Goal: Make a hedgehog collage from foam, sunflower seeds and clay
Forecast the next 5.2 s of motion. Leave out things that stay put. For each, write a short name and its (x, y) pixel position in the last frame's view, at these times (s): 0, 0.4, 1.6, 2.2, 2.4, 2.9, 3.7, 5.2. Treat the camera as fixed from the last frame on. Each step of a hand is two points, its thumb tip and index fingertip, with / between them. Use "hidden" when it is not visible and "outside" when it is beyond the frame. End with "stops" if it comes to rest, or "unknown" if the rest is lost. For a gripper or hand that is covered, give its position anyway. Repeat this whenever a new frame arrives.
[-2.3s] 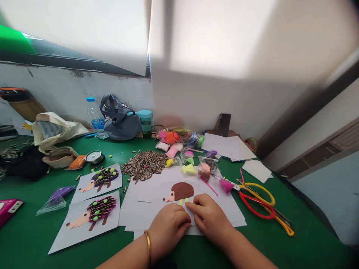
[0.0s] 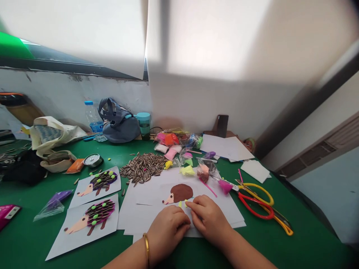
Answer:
left hand: (187, 226)/(190, 228) (183, 214)/(188, 204) (183, 210)/(184, 215) (183, 211)/(184, 216) (183, 212)/(184, 217) (185, 212)/(187, 214) (194, 234)/(195, 236) (191, 237)/(190, 238)
right hand: (194, 211)/(185, 206) (196, 207)/(187, 198) (197, 221)/(190, 221) (201, 221)/(198, 223) (200, 222)/(196, 223) (186, 213)/(180, 215) (196, 208)/(187, 205) (191, 210)/(180, 204)

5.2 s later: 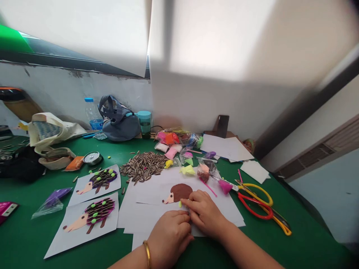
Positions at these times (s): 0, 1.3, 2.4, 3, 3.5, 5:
left hand: (191, 236)/(190, 237) (190, 236)/(190, 237) (190, 234)/(191, 236) (182, 212)/(184, 209) (189, 227)/(192, 228) (170, 183)/(170, 181)
right hand: (191, 209)/(180, 203) (190, 208)/(181, 199) (193, 209)/(185, 208) (200, 196)/(191, 194) (197, 199)/(188, 195) (188, 171)/(185, 170)

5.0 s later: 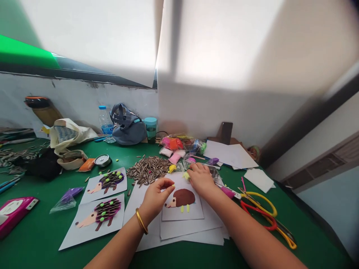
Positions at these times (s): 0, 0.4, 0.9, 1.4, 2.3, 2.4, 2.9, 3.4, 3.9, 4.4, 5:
bag of pale yellow-green clay: (187, 176) (185, 189) (183, 195) (178, 193) (178, 196) (179, 197) (181, 194) (179, 193) (179, 194) (177, 196) (175, 196)
left hand: (174, 187)/(174, 185) (176, 189)/(177, 187) (180, 194)/(180, 193) (180, 195)/(175, 184) (183, 197)/(181, 200) (183, 197)/(181, 202) (183, 199)/(181, 193) (180, 197)/(180, 193) (181, 198)/(182, 193) (182, 197)/(181, 195) (183, 198)/(178, 197)
right hand: (191, 176)/(188, 175) (189, 195)/(184, 186) (184, 200)/(179, 193) (186, 202)/(176, 190) (187, 200)/(189, 207) (187, 201)/(190, 208) (194, 192)/(194, 196) (189, 196)/(188, 199) (187, 197)/(189, 201) (186, 204)/(184, 207) (187, 202)/(182, 201)

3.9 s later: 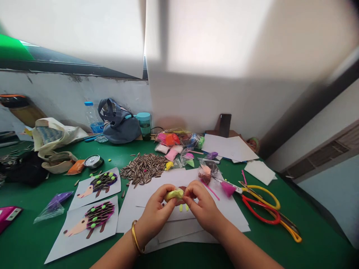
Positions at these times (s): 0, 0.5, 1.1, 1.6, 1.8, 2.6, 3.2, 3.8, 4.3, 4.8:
bag of pale yellow-green clay: (175, 194) (173, 196) (171, 197) (171, 198) (172, 199) (175, 199) (189, 176) (187, 171) stops
left hand: (178, 198)/(178, 192) (179, 197)/(178, 195) (180, 198)/(174, 197) (179, 201)/(177, 197) (182, 202)/(178, 198) (179, 198)/(182, 198) (162, 183)/(164, 180) (165, 187)/(164, 198) (169, 187)/(167, 197) (171, 189)/(169, 196)
right hand: (185, 196)/(187, 200) (183, 204)/(181, 208) (185, 203)/(179, 202) (184, 201)/(180, 203) (184, 201)/(180, 203) (183, 204)/(175, 194) (194, 178)/(187, 172) (190, 201)/(194, 220) unknown

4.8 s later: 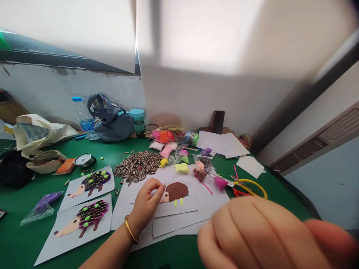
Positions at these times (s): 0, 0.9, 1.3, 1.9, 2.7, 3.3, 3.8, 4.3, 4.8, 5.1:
bag of black clay: (206, 164) (206, 164) (206, 164) (206, 164) (206, 164) (206, 164) (206, 164) (206, 164) (206, 161) (180, 194)
left hand: (164, 185)/(163, 193) (175, 207)/(182, 203) (165, 205)/(168, 180) (166, 204)/(168, 181) (168, 209)/(170, 186) (168, 209)/(171, 193) (171, 211)/(175, 191) (172, 214)/(178, 191) (174, 211)/(178, 190) (175, 202)/(174, 195)
right hand: (320, 232)/outside (190, 205)/(181, 200) (188, 206)/(185, 181) (188, 204)/(185, 180) (189, 204)/(186, 179) (189, 205)/(186, 179) (189, 204)/(186, 179) (214, 170)/(204, 159) (210, 165)/(205, 156) (184, 200)/(177, 192)

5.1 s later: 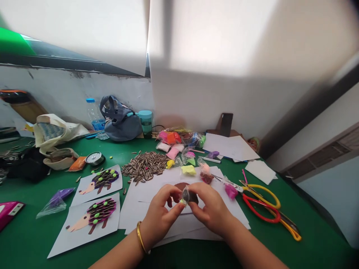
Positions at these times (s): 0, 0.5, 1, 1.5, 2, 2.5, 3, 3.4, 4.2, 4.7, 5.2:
bag of black clay: (190, 196) (189, 198) (188, 199) (187, 199) (200, 182) (205, 178) (208, 178) stops
left hand: (183, 203)/(182, 197) (184, 198)/(181, 197) (180, 201)/(185, 195) (177, 197)/(179, 201) (178, 196)/(178, 200) (173, 189)/(173, 202) (185, 197)/(182, 206) (183, 196)/(182, 208) (184, 199)/(182, 205) (183, 198)/(182, 203) (180, 195)/(179, 202)
right hand: (192, 202)/(186, 194) (188, 204)/(184, 195) (188, 201)/(184, 201) (188, 201)/(185, 202) (203, 184)/(197, 180) (204, 183)/(200, 171) (185, 203)/(183, 201) (187, 201)/(185, 204) (188, 200)/(185, 201) (187, 202)/(185, 199) (187, 201)/(187, 202)

